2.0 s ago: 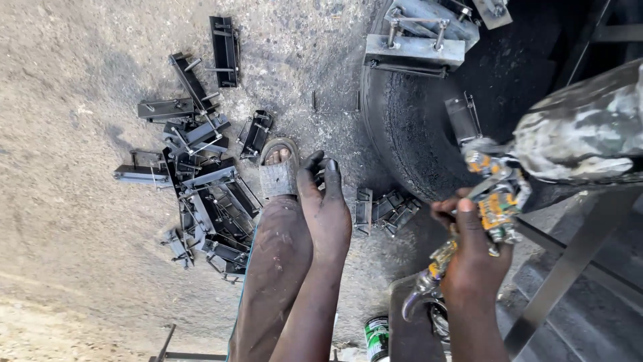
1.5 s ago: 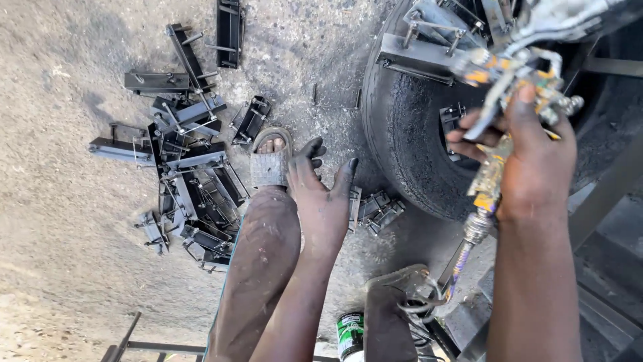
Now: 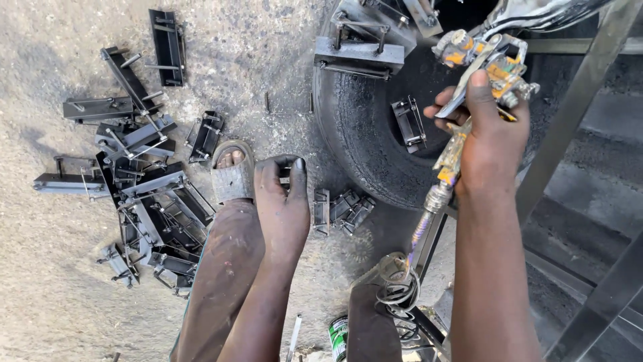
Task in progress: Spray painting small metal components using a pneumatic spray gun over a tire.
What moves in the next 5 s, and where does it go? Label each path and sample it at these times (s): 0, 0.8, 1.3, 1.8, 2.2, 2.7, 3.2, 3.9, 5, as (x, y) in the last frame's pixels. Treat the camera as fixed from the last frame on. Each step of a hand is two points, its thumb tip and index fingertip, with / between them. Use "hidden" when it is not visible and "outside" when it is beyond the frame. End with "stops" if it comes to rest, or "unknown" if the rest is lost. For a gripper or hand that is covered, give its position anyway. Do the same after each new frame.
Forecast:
orange pneumatic spray gun with paint cup: (492, 65) (483, 62) (472, 90) (471, 84) (508, 77) (531, 38) (532, 29) (598, 5) hidden
left hand: (297, 166)/(294, 164) (328, 167)/(320, 167) (344, 183)/(332, 178) (344, 182)/(331, 175) (344, 178)/(329, 171) (344, 178)/(332, 170) (346, 174)/(336, 170) (348, 167)/(332, 168) (355, 169)/(335, 167)
right hand: (478, 78)/(482, 72) (469, 66)/(478, 71) (438, 99)/(444, 100) (441, 93)/(451, 95) (482, 81)/(491, 87) (505, 30)/(503, 33) (576, 5)/(567, 13) outside unknown

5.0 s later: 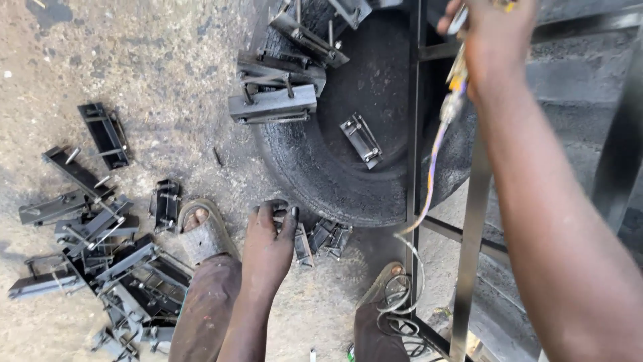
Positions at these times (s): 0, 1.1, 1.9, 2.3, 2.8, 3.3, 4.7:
orange pneumatic spray gun with paint cup: hidden (472, 2) (434, 78) (415, 67) (385, 59) (417, 151) (350, 113)
left hand: (293, 209)/(280, 208) (298, 207)/(288, 204) (302, 212)/(291, 206) (300, 211)/(289, 205) (297, 213)/(285, 207) (300, 234)/(290, 229) (303, 247)/(296, 253)

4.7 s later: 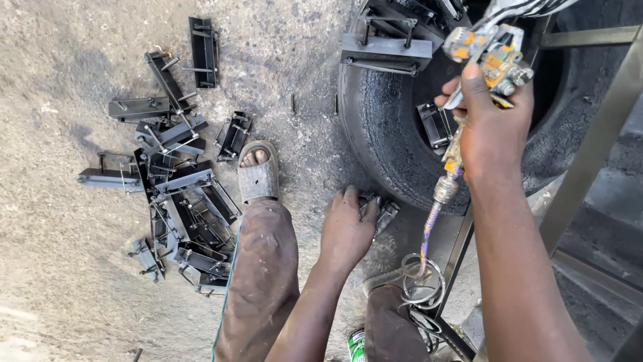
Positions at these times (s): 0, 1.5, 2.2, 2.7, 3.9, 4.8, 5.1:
orange pneumatic spray gun with paint cup: (495, 58) (430, 273) (538, 311) (580, 313) outside outside outside
metal angle bracket with bolts: (400, 22) (389, 48) (417, 121) (462, 209) (481, 222) (469, 220) (480, 216)
left hand: (375, 201)/(362, 207) (360, 68)/(382, 5) (396, 114)/(391, 90) (425, 193)/(431, 196) (446, 206)/(451, 206) (440, 207)/(444, 211) (449, 203)/(450, 198)
right hand: (471, 69)/(478, 66) (415, 285)/(404, 274) (520, 329)/(506, 299) (569, 324)/(541, 318) (632, 336)/(601, 334) outside/(626, 305) outside/(625, 302)

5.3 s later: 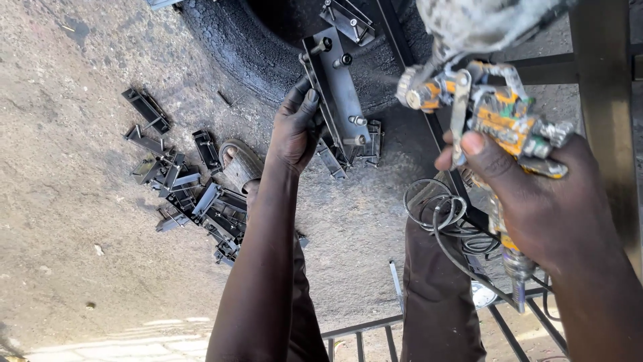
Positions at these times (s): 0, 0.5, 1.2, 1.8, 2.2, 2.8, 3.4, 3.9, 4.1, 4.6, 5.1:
orange pneumatic spray gun with paint cup: (489, 109) (512, 125) (505, 173) (485, 171) (453, 188) (382, 103) (250, 59) (256, 49) (250, 68) (307, 95) (347, 36)
metal angle bracket with bolts: (337, 96) (332, 65) (313, 65) (315, 88) (315, 136) hidden hidden hidden hidden hidden hidden
metal angle bracket with bolts: (164, 2) (164, 2) (164, 2) (164, 2) (164, 2) (164, 2) (164, 2) (164, 2) (164, 2) outside (240, 31)
left hand: (317, 96)/(318, 76) (312, 80)/(296, 53) (301, 83)/(293, 63) (300, 101)/(293, 87) (299, 139)/(284, 130) (186, 209)/(152, 202) outside outside outside (195, 6)/outside (231, 50)/(238, 43)
right hand: (471, 137)/(451, 150) (487, 158)/(469, 155) (480, 197)/(463, 201) (464, 194)/(449, 191) (435, 215)/(425, 207) (360, 133)/(353, 117) (233, 76)/(241, 78) (232, 66)/(242, 65) (232, 81)/(235, 81) (287, 103)/(285, 106) (316, 71)/(302, 103)

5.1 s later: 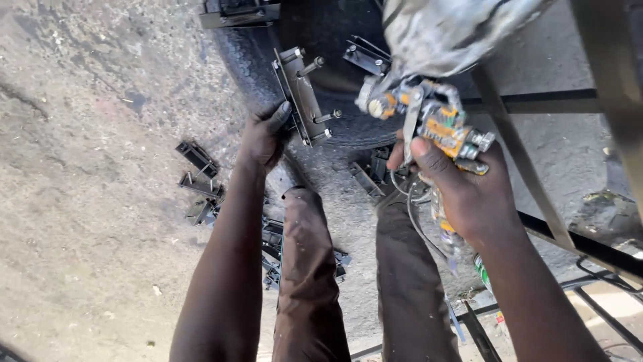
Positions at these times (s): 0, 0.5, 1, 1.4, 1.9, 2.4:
orange pneumatic spray gun with paint cup: (434, 116) (484, 139) (509, 119) (492, 168) (500, 170) (493, 182)
metal angle bracket with bolts: (301, 96) (348, 97) (357, 103) (336, 81) (331, 73) (335, 67)
left hand: (289, 108)/(292, 101) (331, 114)/(333, 102) (337, 117)/(341, 104) (325, 100)/(320, 79) (321, 94)/(313, 72) (316, 85)/(316, 72)
right hand: (414, 143)/(397, 163) (464, 172)/(444, 189) (485, 143)/(458, 175) (477, 196)/(456, 213) (482, 195)/(459, 215) (481, 204)/(459, 218)

